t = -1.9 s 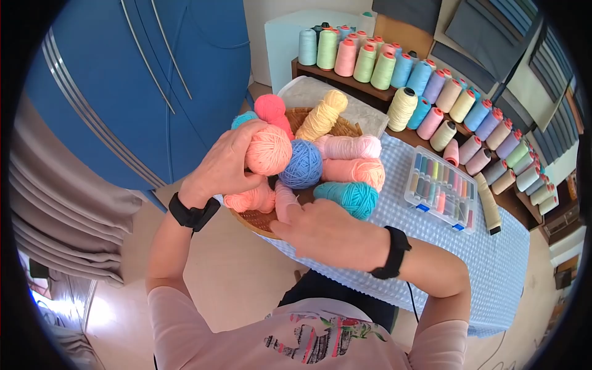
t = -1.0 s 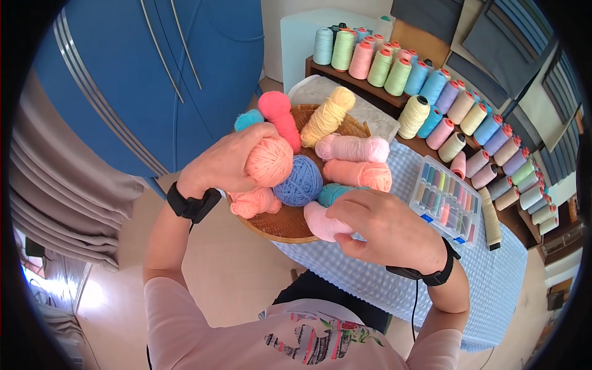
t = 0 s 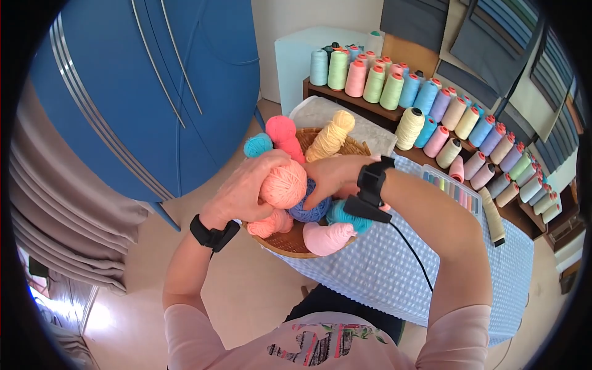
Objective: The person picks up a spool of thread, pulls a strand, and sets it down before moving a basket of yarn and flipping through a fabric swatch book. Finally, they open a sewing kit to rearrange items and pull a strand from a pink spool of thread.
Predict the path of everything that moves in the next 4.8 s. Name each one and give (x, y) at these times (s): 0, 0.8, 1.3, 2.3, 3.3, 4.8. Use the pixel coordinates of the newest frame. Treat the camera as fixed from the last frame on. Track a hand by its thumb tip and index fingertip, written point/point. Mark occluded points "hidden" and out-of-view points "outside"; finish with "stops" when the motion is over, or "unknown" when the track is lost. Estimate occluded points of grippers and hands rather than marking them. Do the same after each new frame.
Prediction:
peach yarn ball: (283, 184) (284, 184) (301, 187) (270, 146) (312, 148) (312, 148)
light pink yarn skein: (326, 238) (326, 238) (327, 238) (306, 241) (305, 240) (312, 241)
white yarn ball: hidden hidden hidden (264, 187) (259, 180) (295, 207)
blue yarn ball: (310, 201) (310, 190) stops
left hand: (276, 199)/(287, 161) (272, 202)/(286, 161) (293, 208)/(303, 160) (271, 173)/(270, 117) (256, 193)/(264, 164) (253, 229)/(253, 183)
right hand: (310, 214)/(287, 189) (327, 198)/(305, 168) (371, 255)/(344, 233) (316, 263)/(307, 243) (316, 261)/(307, 241) (386, 253)/(390, 230)

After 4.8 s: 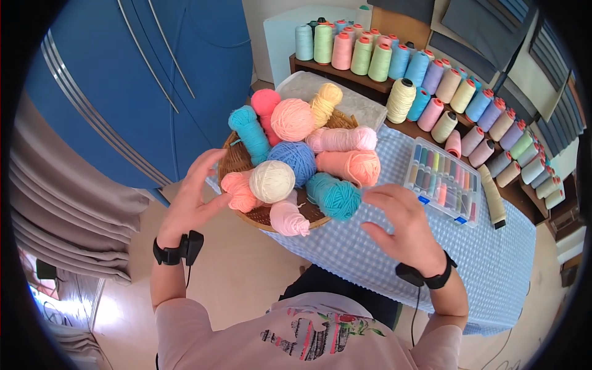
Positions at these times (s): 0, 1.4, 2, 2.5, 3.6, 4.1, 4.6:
tall cream thread spool: (491, 197) (498, 193) (518, 179) (503, 160) stops
left hand: (231, 204)/(227, 157) (357, 282)/(369, 276) (365, 261)/(375, 257) (366, 261)/(374, 257) (378, 244)/(386, 216) (381, 253)/(385, 222) (369, 260)/(376, 230)
right hand: (367, 228)/(368, 202) (490, 212)/(501, 201) (505, 193)/(514, 184) (487, 171)/(498, 166) (499, 271)/(510, 260) (502, 265)/(512, 253) (468, 254)/(478, 231)

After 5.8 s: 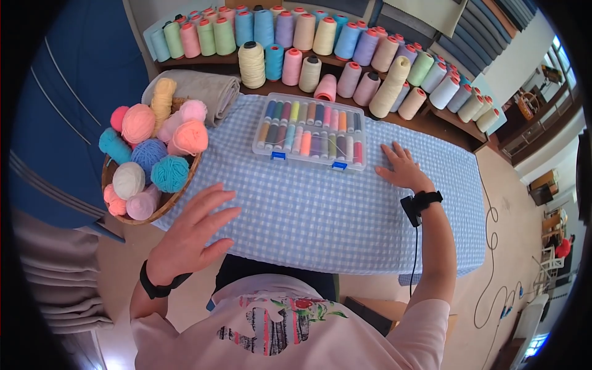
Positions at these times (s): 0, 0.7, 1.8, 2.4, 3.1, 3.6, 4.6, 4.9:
clear plastic sewing kit box: (310, 131) (310, 131) (310, 131) (310, 131) (310, 131) (310, 132) (339, 173) (337, 176)
left hand: (228, 244)/(236, 212) (303, 228)/(323, 207) (224, 240)/(240, 218) (226, 238)/(240, 218) (252, 157)/(242, 135) (257, 135)/(264, 132) (279, 184)/(282, 170) (290, 157)/(292, 136)

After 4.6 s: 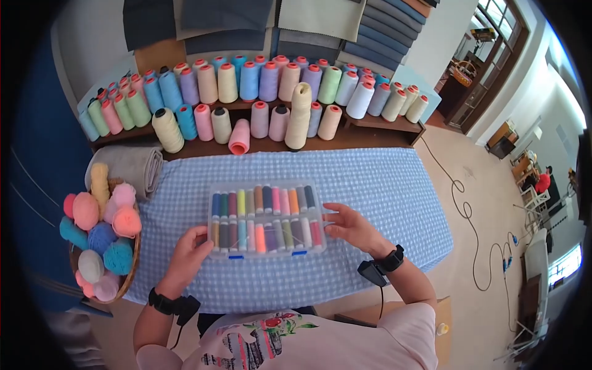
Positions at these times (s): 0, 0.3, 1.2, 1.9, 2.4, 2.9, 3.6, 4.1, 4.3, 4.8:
tall cream thread spool: (299, 117) (299, 117) (299, 117) (299, 117) (299, 117) (299, 117) (344, 126) (357, 129) (354, 120) (354, 120)
peach thread spool: (329, 122) (329, 122) (370, 150) (335, 150) (242, 167) stops
left hand: (211, 245)/(212, 231) (212, 219)/(210, 197) (203, 213)/(208, 202) stops
right hand: (327, 228)/(324, 208) (332, 183)/(331, 165) (371, 144)/(375, 130) (336, 152)/(341, 131) (244, 174)/(236, 149) (290, 103)/(307, 75) (343, 138)/(352, 120) (355, 144)/(370, 123) (361, 140)/(381, 121) (308, 115)/(317, 94)

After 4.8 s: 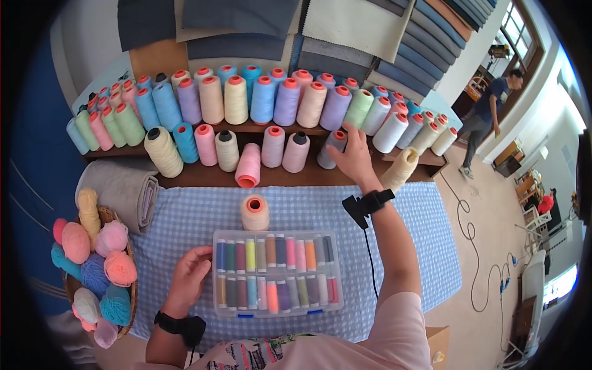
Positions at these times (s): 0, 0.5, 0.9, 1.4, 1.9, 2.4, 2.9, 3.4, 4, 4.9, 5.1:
gray thread spool: (331, 150) (324, 164) (294, 202) stops
pale pink spool with black core: (296, 153) (296, 153) (296, 153) (295, 155) (332, 191) (324, 216) stops
mauve thread spool: (273, 146) (273, 146) (273, 146) (273, 146) (273, 146) (273, 146) (276, 153) (216, 214) (222, 209) stops
pink thread spool: (248, 166) (248, 166) (248, 166) (248, 166) (248, 166) (248, 166) (248, 166) (248, 166) (252, 168) (190, 201) (192, 200)
right hand: (332, 147)/(344, 123) (330, 162)/(342, 139) (301, 210)/(296, 179) (296, 159)/(296, 132) (334, 193)/(337, 171) (293, 161)/(291, 138) (281, 151)/(271, 137) (219, 217)/(206, 203) (265, 165)/(246, 152) (205, 194)/(199, 185) (207, 194)/(195, 183)

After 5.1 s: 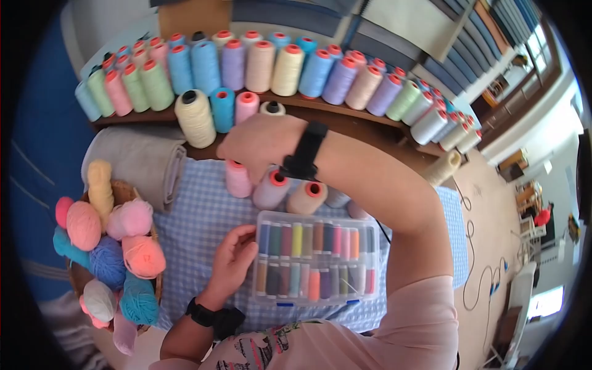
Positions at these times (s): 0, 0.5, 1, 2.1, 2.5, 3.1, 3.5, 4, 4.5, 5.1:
tall cream thread spool: (441, 170) (441, 170) (441, 170) (441, 170) (441, 170) (441, 170) (441, 170) (441, 170) (433, 228) (446, 231)
pink thread spool: (238, 178) (252, 170) stops
blue checkered tablecloth: (382, 259) (382, 259) (368, 253) (376, 254) (370, 260) (329, 271) (328, 265) (334, 267) stops
left hand: (256, 246)/(257, 229) (228, 234)/(229, 217) (206, 184)/(202, 168) (227, 174)/(229, 157) (221, 169)/(222, 157) (221, 152)/(224, 141) (222, 152)/(224, 142) (217, 171)/(221, 149) (218, 211)/(209, 184) (238, 351)/(270, 342)
right hand: (255, 172)/(240, 158) (459, 188)/(456, 186) (452, 191)/(452, 190) (446, 180)/(448, 177) (384, 184)/(384, 173) (371, 149)/(377, 149) (370, 147)/(372, 146) (404, 163)/(399, 156) (424, 229)/(441, 208) (455, 225)/(450, 213)

